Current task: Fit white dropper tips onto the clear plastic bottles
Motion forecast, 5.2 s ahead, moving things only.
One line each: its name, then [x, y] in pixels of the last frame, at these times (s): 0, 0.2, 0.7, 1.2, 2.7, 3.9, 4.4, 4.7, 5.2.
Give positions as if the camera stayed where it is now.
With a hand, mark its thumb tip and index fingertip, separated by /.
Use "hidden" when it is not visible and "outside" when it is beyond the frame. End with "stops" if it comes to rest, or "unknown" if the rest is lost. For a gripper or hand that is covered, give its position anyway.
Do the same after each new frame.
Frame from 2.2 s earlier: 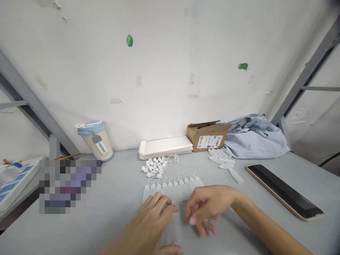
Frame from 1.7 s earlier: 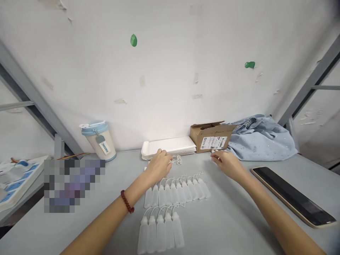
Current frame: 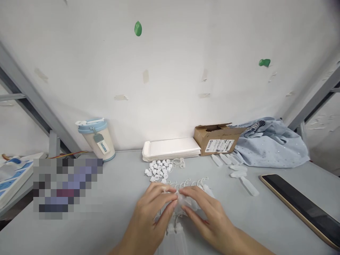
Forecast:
clear plastic bottle: [186, 200] [184, 203] [185, 198] [185, 209] [192, 246] stops
white dropper tip with tether: [177, 194] [176, 194] [182, 190] [182, 192] hidden [187, 227] stops
left hand: [172, 201]/[181, 202] [173, 199]/[180, 202] [174, 205]/[189, 195] [185, 218]/[189, 199] outside/[191, 242] [164, 173]/[168, 178] [175, 161]/[174, 156] stops
right hand: [188, 208]/[179, 192] [187, 208]/[176, 195] [185, 202]/[183, 191] [186, 204]/[186, 197] [205, 253]/[201, 246] [221, 163]/[216, 158] [219, 163]/[215, 161] [218, 163]/[214, 164] [214, 162]/[211, 164]

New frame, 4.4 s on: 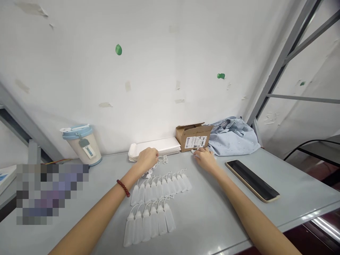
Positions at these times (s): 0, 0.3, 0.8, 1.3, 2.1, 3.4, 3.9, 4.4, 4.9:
clear plastic bottle: [195, 153] [194, 154] [193, 156] [192, 157] [178, 162] [166, 179] [163, 184] [163, 187] [165, 187]
white dropper tip with tether: hidden hidden [160, 156] [163, 157] [156, 160] [158, 178] [160, 180] [161, 181] [164, 176]
left hand: [159, 158]/[158, 154] [162, 158]/[161, 154] [159, 158]/[159, 154] [164, 156]/[163, 151] [155, 160]/[156, 162] [156, 180]/[158, 182] [158, 183]/[162, 183] [162, 185]/[162, 186] [163, 193]/[165, 177]
right hand: [196, 157]/[194, 155] [196, 157]/[193, 158] [192, 156]/[189, 158] [190, 158]/[187, 159] [178, 163]/[176, 156] [168, 184]/[161, 174] [165, 188]/[160, 179] [163, 189]/[162, 182] [166, 180]/[157, 178]

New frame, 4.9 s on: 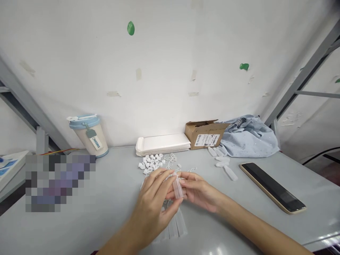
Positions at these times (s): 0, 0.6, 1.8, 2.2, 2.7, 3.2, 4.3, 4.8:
clear plastic bottle: [177, 188] [191, 223] [189, 224] stops
clear plastic bottle: hidden hidden hidden hidden hidden [221, 162] [180, 184] [177, 180]
white dropper tip with tether: [175, 176] hidden hidden [183, 207] stops
white dropper tip with tether: hidden hidden hidden hidden hidden [166, 158] [171, 180] [172, 175]
left hand: [175, 195]/[178, 177] [191, 232]/[194, 214] [190, 238]/[189, 216] [165, 186]/[170, 188] [163, 167]/[168, 170] [164, 162]/[168, 163] [168, 183]/[173, 182] [167, 184]/[177, 179]
right hand: [179, 181]/[168, 178] [192, 215]/[203, 224] [194, 221]/[198, 219] [200, 183]/[206, 189] [215, 154]/[215, 151] [220, 158]/[220, 155] [178, 190]/[176, 184] [178, 186]/[172, 170]

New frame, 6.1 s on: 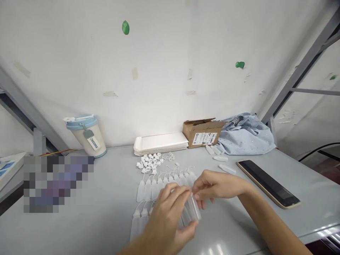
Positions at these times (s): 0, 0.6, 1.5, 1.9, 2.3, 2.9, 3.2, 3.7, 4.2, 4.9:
clear plastic bottle: [193, 208] [194, 216] stops
clear plastic bottle: [227, 169] [227, 169] [227, 169] [227, 169] [224, 167] [176, 177] [174, 178] [175, 183] [175, 185] [176, 179]
white dropper tip with tether: [190, 192] hidden hidden [187, 202] stops
white dropper tip with tether: hidden hidden hidden hidden [178, 164] [163, 175] [166, 177] [168, 181] [169, 180] [172, 168]
left hand: [190, 216]/[194, 193] [192, 227]/[195, 209] [191, 231]/[194, 208] [162, 170]/[166, 172] [176, 164]/[180, 166] [163, 175]/[162, 169] [165, 177]/[165, 176] [168, 181]/[167, 179] [169, 183]/[171, 177] [174, 188]/[173, 169]
right hand: [195, 199]/[198, 208] [201, 210]/[203, 218] [202, 210]/[202, 214] [221, 162]/[220, 161] [227, 172]/[225, 168] [177, 176]/[172, 172] [176, 181]/[170, 172] [175, 187]/[168, 178] [176, 189]/[170, 176] [179, 174]/[170, 170]

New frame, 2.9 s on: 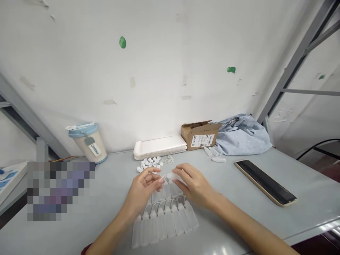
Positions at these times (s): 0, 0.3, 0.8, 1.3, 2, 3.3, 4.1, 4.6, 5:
clear plastic bottle: [174, 178] [172, 179] [174, 184] [174, 186] [174, 181] [201, 215] stops
white dropper tip with tether: [163, 178] [165, 179] [167, 183] [168, 182] [171, 171] hidden [193, 202] stops
left hand: [163, 177]/[162, 172] [164, 179]/[164, 178] [167, 183]/[166, 181] [168, 185]/[170, 179] [173, 190]/[172, 171] [201, 226]/[201, 215] [165, 166]/[167, 169] [173, 157]/[173, 158] [170, 151]/[168, 151]
right hand: [176, 178]/[172, 174] [175, 183]/[169, 174] [174, 189]/[168, 180] [175, 190]/[169, 178] [177, 176]/[169, 172] [208, 211]/[209, 212] [210, 158]/[205, 158] unknown

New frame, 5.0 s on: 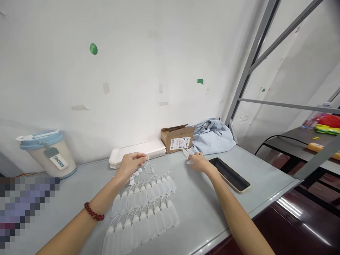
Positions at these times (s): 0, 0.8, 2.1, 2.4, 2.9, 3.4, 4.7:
clear plastic bottle: [190, 162] [148, 185] [146, 189] [147, 190] [150, 186] [149, 189] [147, 189]
white dropper tip with tether: [147, 157] [140, 181] [147, 182] [147, 181] [147, 184] [145, 186] [144, 188]
left hand: [147, 156]/[146, 156] [136, 185]/[142, 185] [142, 190]/[152, 182] [141, 190]/[152, 183] [145, 189]/[147, 184] [144, 188]/[149, 186] [144, 191]/[145, 188]
right hand: [188, 163]/[188, 159] [150, 192]/[146, 186] [151, 190]/[145, 179] [151, 190]/[150, 181] [152, 189]/[153, 180] [152, 191]/[148, 186] [151, 194]/[148, 188]

